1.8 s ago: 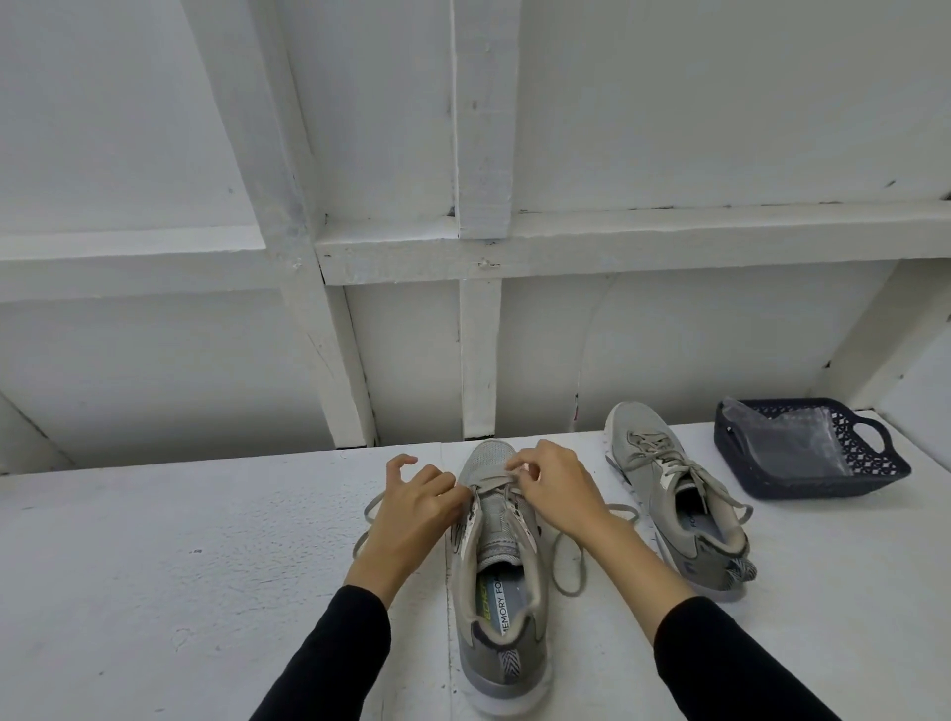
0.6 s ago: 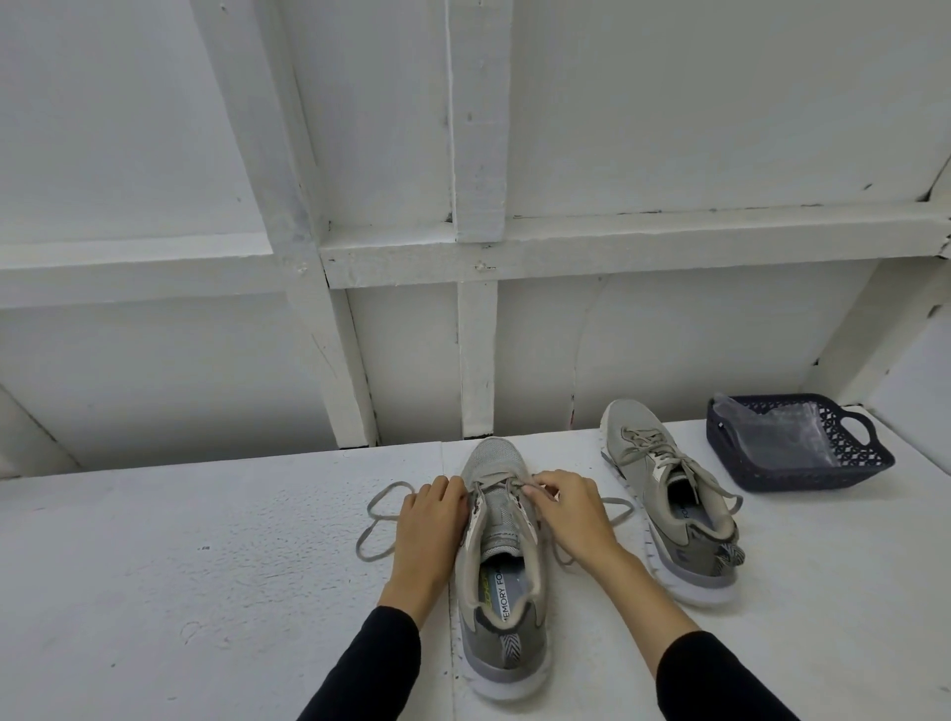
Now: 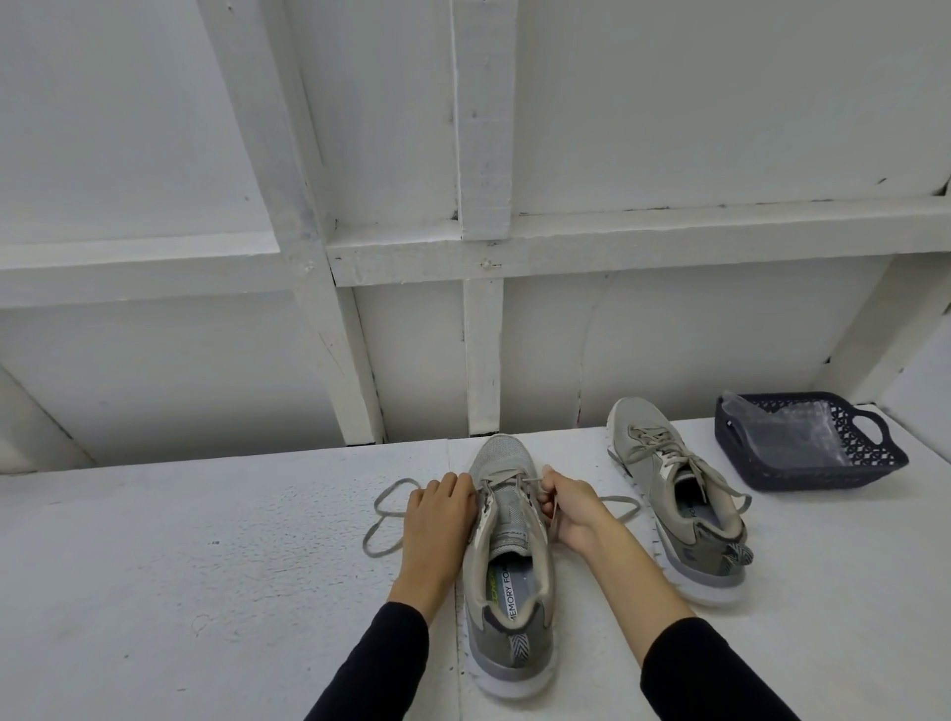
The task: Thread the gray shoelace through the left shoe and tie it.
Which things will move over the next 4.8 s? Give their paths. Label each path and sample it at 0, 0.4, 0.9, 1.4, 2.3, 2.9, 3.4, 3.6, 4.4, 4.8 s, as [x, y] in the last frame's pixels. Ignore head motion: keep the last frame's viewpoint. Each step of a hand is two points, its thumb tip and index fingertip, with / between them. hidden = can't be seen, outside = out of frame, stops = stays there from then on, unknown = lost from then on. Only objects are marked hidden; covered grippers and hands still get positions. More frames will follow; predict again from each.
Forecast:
gray shoelace: [510, 482] [506, 485] [479, 487] [462, 493] [530, 484] [519, 481] [515, 486] [514, 486] [535, 487] [531, 489]
left hand: [465, 503]/[466, 509] [463, 503]/[462, 509] [414, 499]/[412, 478] [366, 511]/[368, 514] [523, 485]/[524, 489] [522, 486]/[526, 488] [507, 506]/[482, 460] [509, 510]/[456, 463] [516, 512]/[484, 448] [512, 514]/[494, 487]
right hand: [541, 475]/[545, 489] [548, 483]/[550, 503] [504, 487]/[508, 479] [516, 491]/[517, 486] [555, 503]/[551, 511] [532, 483]/[519, 486] [555, 443]/[543, 452] [540, 492]/[536, 509] [586, 430]/[571, 447] [545, 492]/[555, 514]

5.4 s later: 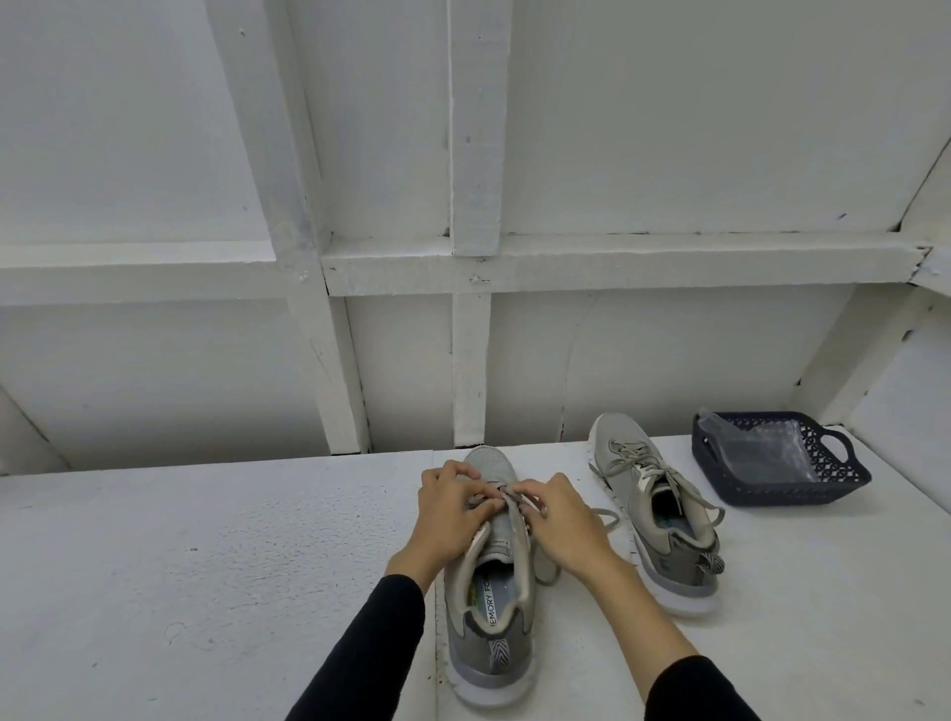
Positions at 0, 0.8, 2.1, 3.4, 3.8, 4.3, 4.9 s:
gray sneaker: [490, 577] [489, 577] [489, 575] [477, 582] [479, 582] [484, 577] [496, 556]
gray shoelace: [508, 495] [521, 504] [518, 501] [468, 503] [469, 499] [485, 494] [494, 478]
left hand: [501, 495]/[501, 492] [488, 495]/[494, 501] [489, 509]/[481, 488] [447, 509]/[455, 525] [460, 491]/[464, 500] [442, 469]/[443, 484] [441, 458]/[434, 465]
right hand: [521, 500]/[504, 490] [538, 495]/[543, 523] [530, 452]/[524, 452] [477, 510]/[475, 517] [476, 490]/[479, 493] [520, 508]/[526, 508] [529, 492]/[534, 494]

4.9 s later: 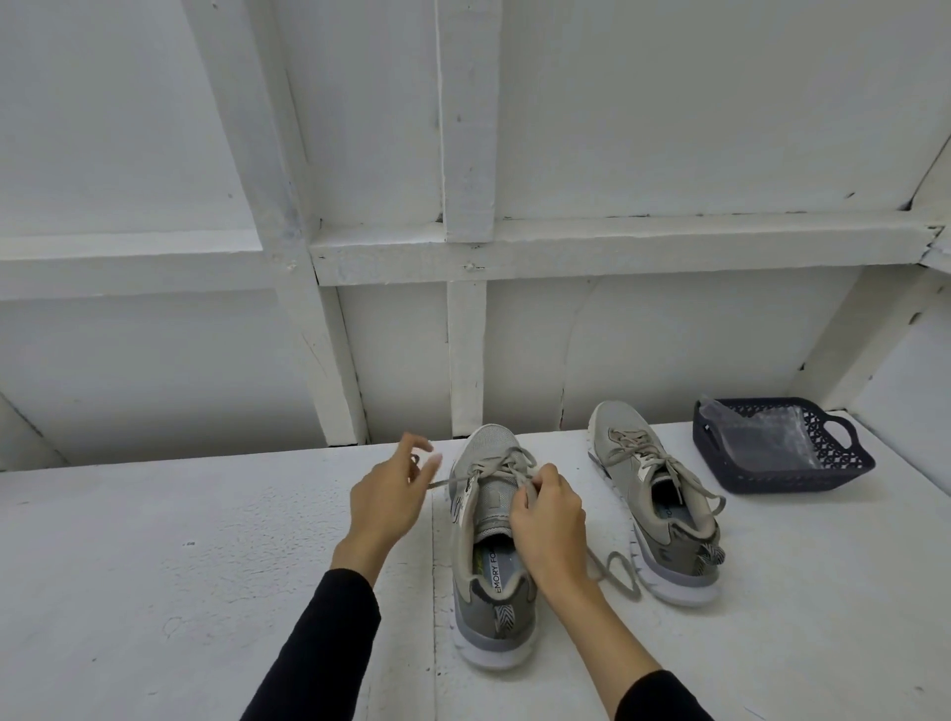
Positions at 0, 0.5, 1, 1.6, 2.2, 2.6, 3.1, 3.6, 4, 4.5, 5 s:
left hand: [437, 450]/[430, 457] [415, 452]/[421, 461] [440, 459]/[441, 470] [455, 464]/[457, 484] [453, 475]/[455, 497] [450, 472]/[450, 498] [434, 427]/[449, 439] [472, 435]/[487, 438] [502, 457]/[504, 435] [493, 460]/[486, 444] [489, 459]/[503, 456]
right hand: [527, 484]/[532, 486] [527, 484]/[532, 487] [525, 484]/[530, 484] [508, 494]/[496, 464] [519, 461]/[508, 493] [533, 482]/[527, 501] [532, 455]/[525, 458] [544, 466]/[537, 465] [547, 468]/[540, 467] [542, 465]/[531, 472] [544, 453]/[542, 456]

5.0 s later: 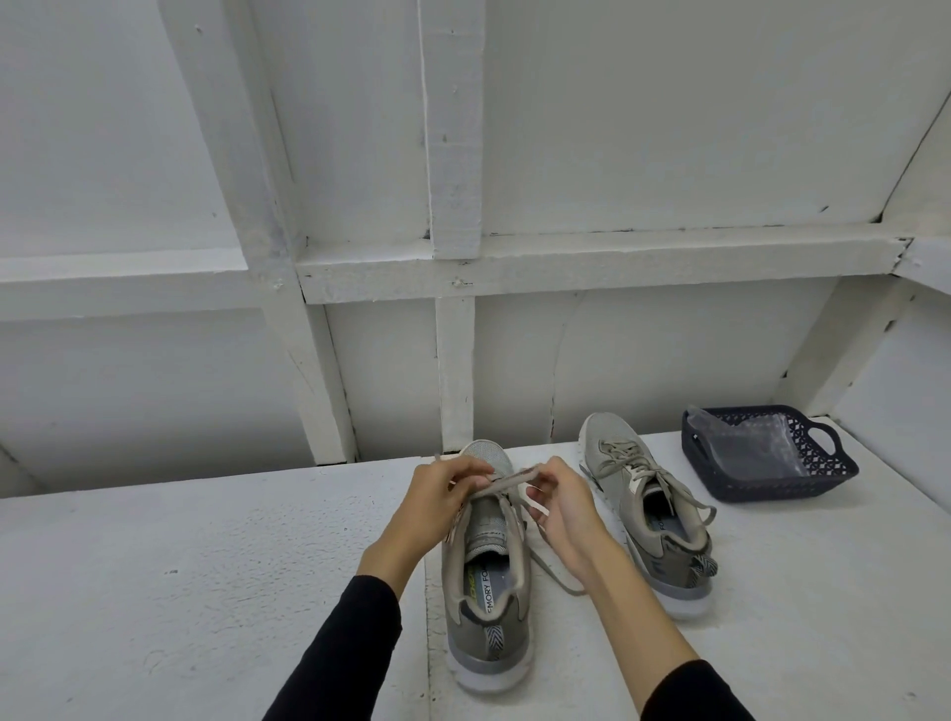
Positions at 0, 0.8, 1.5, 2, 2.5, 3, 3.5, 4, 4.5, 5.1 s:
gray shoelace: [502, 485] [488, 482] [488, 489] [479, 484] [481, 486] [478, 486] [479, 485] [503, 486] [490, 489] [496, 491]
left hand: [481, 475]/[495, 472] [407, 445]/[408, 473] [376, 426]/[382, 449] [345, 423]/[354, 433] [341, 425]/[349, 436] [328, 450]/[328, 468] [379, 489]/[378, 504] [513, 457]/[521, 462] [482, 481]/[483, 489] [501, 499]/[499, 514]
right hand: [536, 468]/[533, 471] [514, 489]/[521, 481] [559, 426]/[555, 453] [529, 464]/[533, 484] [537, 466]/[528, 477] [558, 464]/[556, 468] [561, 459]/[558, 466] [529, 454]/[530, 452] [503, 497]/[498, 510] [523, 509]/[509, 515]

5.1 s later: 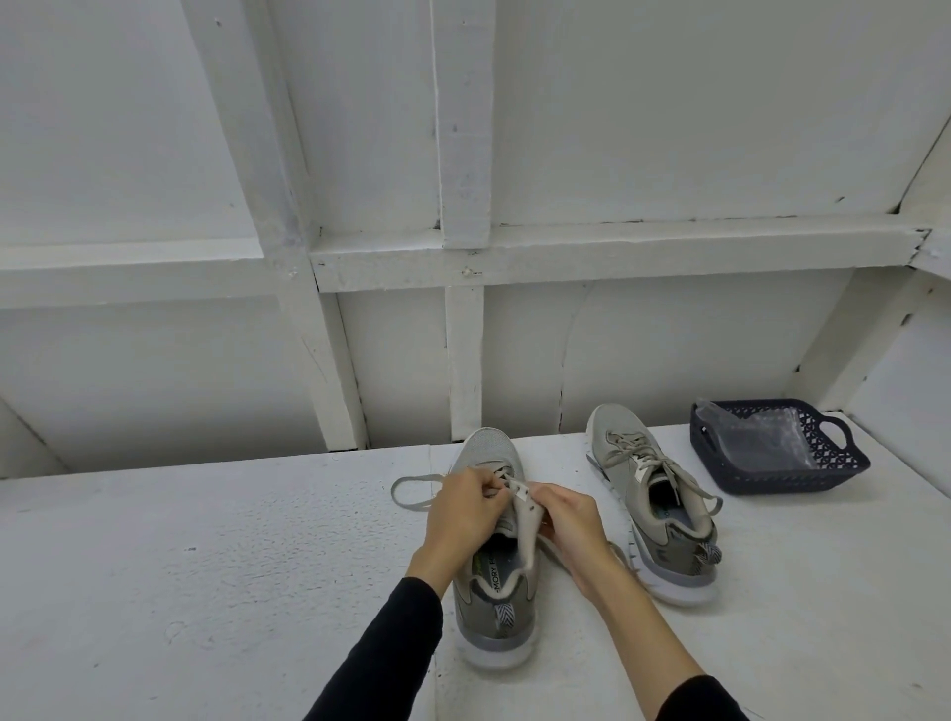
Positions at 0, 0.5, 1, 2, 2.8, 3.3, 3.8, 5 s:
left hand: [507, 486]/[505, 500] [513, 472]/[511, 485] [508, 473]/[514, 475] [483, 493]/[455, 464] [472, 496]/[442, 471] [459, 509]/[490, 473] [465, 512]/[492, 479] [461, 504]/[476, 483]
right hand: [529, 495]/[515, 501] [528, 478]/[512, 493] [521, 479]/[515, 482] [531, 440]/[522, 462] [567, 423]/[554, 434] [523, 482]/[544, 510] [526, 483]/[531, 504] [530, 532]/[544, 542]

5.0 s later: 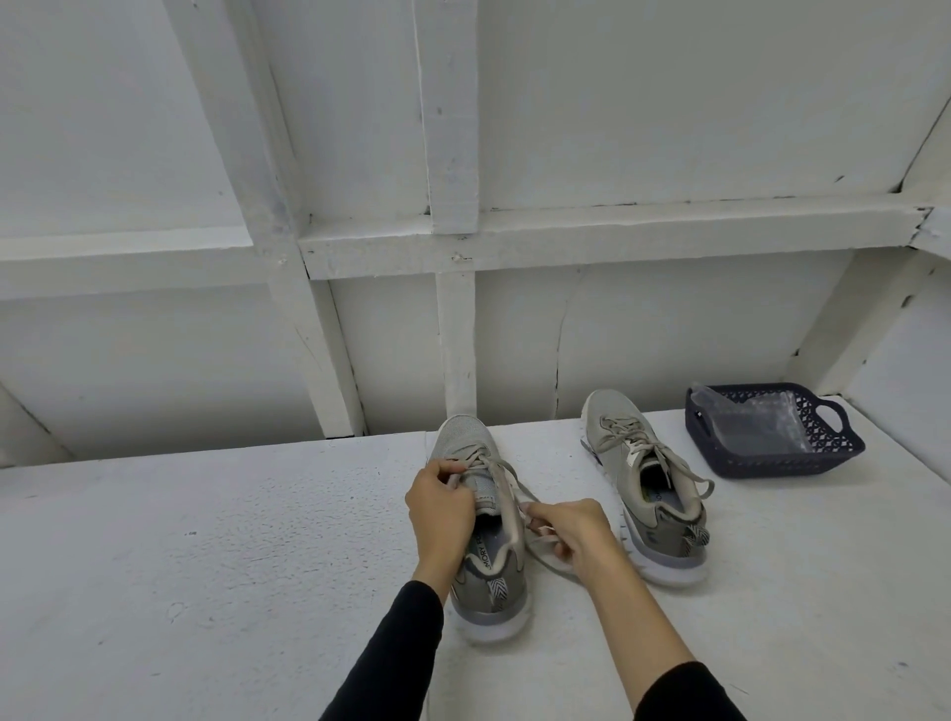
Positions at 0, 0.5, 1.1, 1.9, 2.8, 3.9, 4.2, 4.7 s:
gray shoelace: [504, 471] [503, 471] [506, 470] [499, 467] [452, 463] [456, 464] [455, 466] [463, 464]
left hand: [453, 489]/[468, 468] [451, 485]/[467, 468] [452, 486]/[468, 467] [457, 483]/[466, 469] [437, 491]/[447, 486] [445, 478]/[452, 473] [447, 476]/[452, 473] [360, 453]/[372, 458]
right hand: [522, 515]/[534, 525] [540, 538]/[519, 528] [544, 494]/[543, 492] [535, 492]/[531, 499] [455, 469]/[453, 475] [464, 462]/[460, 453] [464, 462]/[458, 466] [490, 480]/[508, 448]

